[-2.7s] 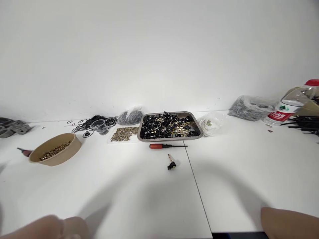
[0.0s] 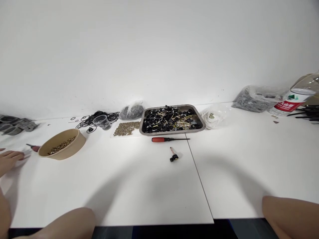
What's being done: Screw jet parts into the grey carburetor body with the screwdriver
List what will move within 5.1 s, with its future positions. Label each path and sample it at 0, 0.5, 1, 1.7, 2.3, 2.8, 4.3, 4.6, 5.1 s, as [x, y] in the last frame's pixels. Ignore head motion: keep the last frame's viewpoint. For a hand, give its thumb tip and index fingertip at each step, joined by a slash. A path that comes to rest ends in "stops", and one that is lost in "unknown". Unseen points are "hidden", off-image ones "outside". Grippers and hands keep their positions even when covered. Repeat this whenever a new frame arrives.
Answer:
black and brass choke plunger: [174, 156] [174, 156] [174, 156] [175, 157] [172, 148] [167, 144] [171, 147] stops

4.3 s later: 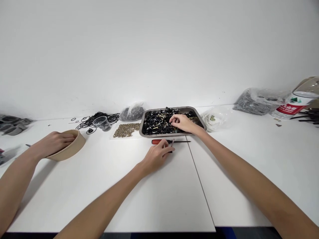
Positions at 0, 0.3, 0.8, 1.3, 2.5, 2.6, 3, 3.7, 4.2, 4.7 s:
right hand: [173, 123]/[170, 123] [174, 124]/[171, 123] [174, 124]/[171, 123] [174, 124]/[171, 123] [173, 123]/[170, 123] [173, 124]/[170, 123] [175, 118]/[170, 121] [178, 119]/[173, 119] [170, 125]/[170, 115] [171, 124]/[171, 117]

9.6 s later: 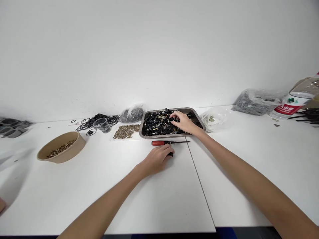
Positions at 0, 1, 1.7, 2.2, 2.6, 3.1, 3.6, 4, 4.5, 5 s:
right hand: [173, 121]/[170, 119] [172, 121]/[170, 119] [171, 117]/[173, 120] [174, 117]/[171, 114] [176, 119]/[171, 115] [177, 118]/[170, 115] [180, 119]/[170, 116] [178, 119]/[170, 115] [177, 121]/[170, 118] [175, 121]/[170, 118]

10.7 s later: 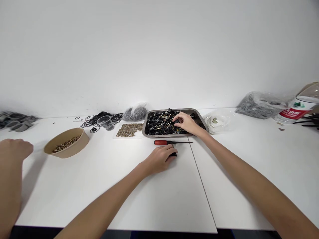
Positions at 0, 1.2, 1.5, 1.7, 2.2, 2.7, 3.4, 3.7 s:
black and brass choke plunger: hidden [183, 117] [187, 115] [191, 113] [191, 114] [191, 114] [195, 113] [194, 114]
right hand: [175, 124]/[173, 122] [180, 113]/[177, 113] [183, 109]/[183, 111] [186, 106]/[188, 111] [187, 107]/[191, 113] [187, 105]/[191, 112] [191, 104]/[191, 106] [189, 113]/[187, 106]

